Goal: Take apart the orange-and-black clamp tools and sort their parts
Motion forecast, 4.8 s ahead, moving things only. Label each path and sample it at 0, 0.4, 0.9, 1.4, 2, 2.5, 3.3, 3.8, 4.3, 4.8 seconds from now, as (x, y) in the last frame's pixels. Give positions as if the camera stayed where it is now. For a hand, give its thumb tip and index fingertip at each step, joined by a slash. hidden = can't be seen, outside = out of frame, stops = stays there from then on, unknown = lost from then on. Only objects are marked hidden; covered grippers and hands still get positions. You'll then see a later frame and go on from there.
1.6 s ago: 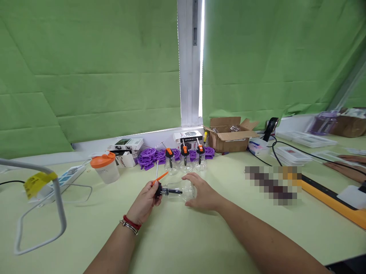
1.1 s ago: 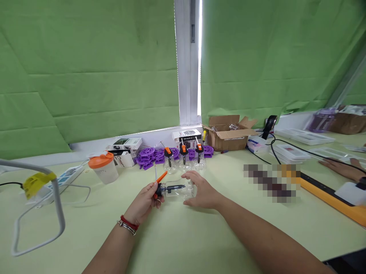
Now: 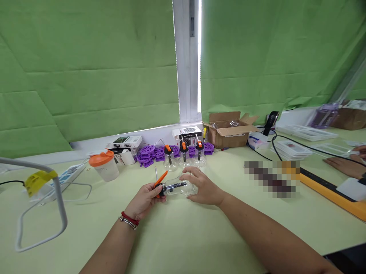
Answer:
right hand: (189, 196)/(180, 181) (189, 197)/(180, 180) (189, 193)/(180, 182) (187, 183)/(184, 170) (193, 168)/(185, 177) (187, 178)/(184, 178) (192, 188)/(185, 168) (192, 171)/(190, 191) (189, 187)/(185, 169) (191, 175)/(185, 175)

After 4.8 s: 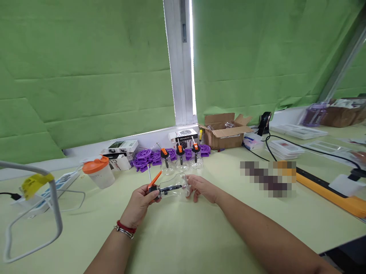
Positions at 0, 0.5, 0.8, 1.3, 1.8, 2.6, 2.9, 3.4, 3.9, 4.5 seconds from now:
right hand: (187, 178)/(181, 178) (186, 178)/(181, 186) (187, 177)/(180, 180) (187, 182)/(180, 182) (189, 173)/(182, 189) (186, 181)/(181, 184) (189, 174)/(181, 185) (185, 197)/(180, 172) (184, 191)/(179, 176) (183, 187)/(179, 177)

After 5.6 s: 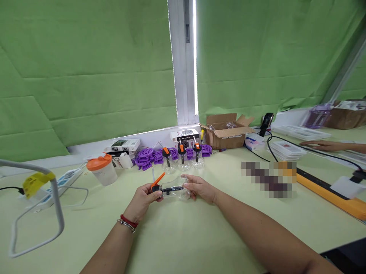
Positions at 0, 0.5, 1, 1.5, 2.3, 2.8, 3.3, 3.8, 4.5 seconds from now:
black pump head with orange lever: (157, 189) (156, 183) (145, 177) (143, 169) (144, 161) stops
clear plastic bottle: (178, 189) (178, 188) (162, 184) (149, 183) (148, 176) stops
left hand: (163, 192)/(162, 189) (161, 189)/(162, 183) (160, 183)/(155, 177) (151, 178)/(142, 167) (150, 180)/(146, 186) (152, 184)/(141, 182) unknown
right hand: (185, 185)/(180, 177) (185, 182)/(179, 182) (179, 189)/(177, 176) (192, 178)/(203, 166) unknown

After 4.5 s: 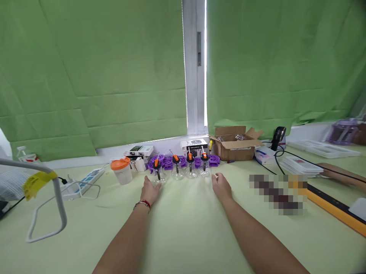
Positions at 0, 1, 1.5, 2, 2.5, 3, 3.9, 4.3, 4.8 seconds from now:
black pump head with orange lever: (157, 165) (170, 188) (169, 193) (164, 191) (165, 190) (167, 191) (164, 193) (165, 194) (174, 201)
clear plastic bottle: (160, 178) (189, 193) (185, 195) (183, 191) (182, 189) (184, 191) (224, 169) (224, 170) (219, 168)
left hand: (160, 183)/(147, 176) (177, 191)/(178, 187) (169, 183)/(170, 193) (164, 180)/(164, 191) (163, 180)/(165, 189) (167, 181)/(167, 191) (165, 184)/(162, 190) (168, 186)/(166, 191) (178, 190)/(174, 197)
right hand: (214, 175)/(215, 175) (193, 188)/(190, 185) (188, 196)/(187, 185) (191, 192)/(188, 179) (194, 186)/(192, 175) (191, 200)/(187, 182) (220, 175)/(233, 171) (219, 177)/(234, 169) (183, 199)/(187, 210)

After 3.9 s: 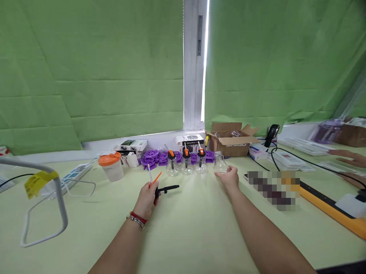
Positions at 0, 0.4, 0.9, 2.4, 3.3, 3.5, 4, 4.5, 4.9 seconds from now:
black pump head with orange lever: (158, 190) (160, 192) (169, 200) (128, 194) stops
clear plastic bottle: (221, 165) (220, 166) (218, 157) stops
black pump head with orange lever: (201, 154) (201, 154) (201, 154) (166, 192) (168, 196) (168, 195) (167, 194) (161, 195) (152, 196)
clear plastic bottle: (201, 167) (201, 167) (201, 167) (188, 189) (189, 198) (189, 198) (193, 200) (218, 179) (216, 170)
left hand: (159, 181)/(157, 188) (163, 183)/(160, 189) (174, 188)/(169, 195) (173, 184)/(172, 191) (169, 182)/(168, 193) (168, 181)/(164, 192) (168, 181)/(166, 191) (161, 182)/(157, 193) (153, 186)/(151, 197)
right hand: (216, 171)/(229, 167) (214, 173)/(229, 165) (178, 197)/(183, 208) (185, 197)/(189, 180) (195, 222)/(188, 195) (196, 192)/(190, 187) (194, 206)/(188, 192) (215, 188)/(222, 177) (212, 177)/(222, 165)

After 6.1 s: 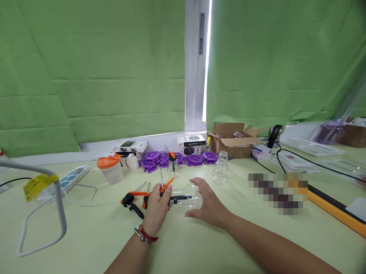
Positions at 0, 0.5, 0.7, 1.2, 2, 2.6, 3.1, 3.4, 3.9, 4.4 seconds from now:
black pump head with orange lever: (166, 197) (165, 198) (168, 199) (169, 199) (161, 197) (159, 208) (154, 213) stops
clear plastic bottle: (190, 197) (187, 203) (190, 204) (191, 203) (206, 195) (220, 173) (228, 170) stops
black pump head with orange lever: (172, 158) (172, 158) (172, 158) (172, 158) (172, 158) (172, 158) (172, 158) (172, 158) (160, 164) (162, 194)
clear plastic bottle: (174, 171) (174, 171) (174, 171) (174, 171) (174, 171) (174, 171) (174, 171) (174, 171) (174, 176) (185, 196)
left hand: (172, 187)/(170, 192) (165, 183)/(166, 192) (167, 184)/(167, 192) (167, 185)/(169, 194) (160, 184)/(159, 194) (161, 195)/(156, 203) (152, 201)/(151, 203) (150, 198)/(147, 202) (156, 180)/(149, 178) (162, 184)/(161, 193)
right hand: (189, 207)/(189, 183) (190, 216)/(185, 188) (192, 205)/(187, 188) (194, 218)/(187, 208) (210, 207)/(209, 187) (219, 185)/(224, 175) (222, 173)/(236, 163) (183, 176)/(190, 158) (171, 184)/(175, 168) (188, 188)/(185, 187)

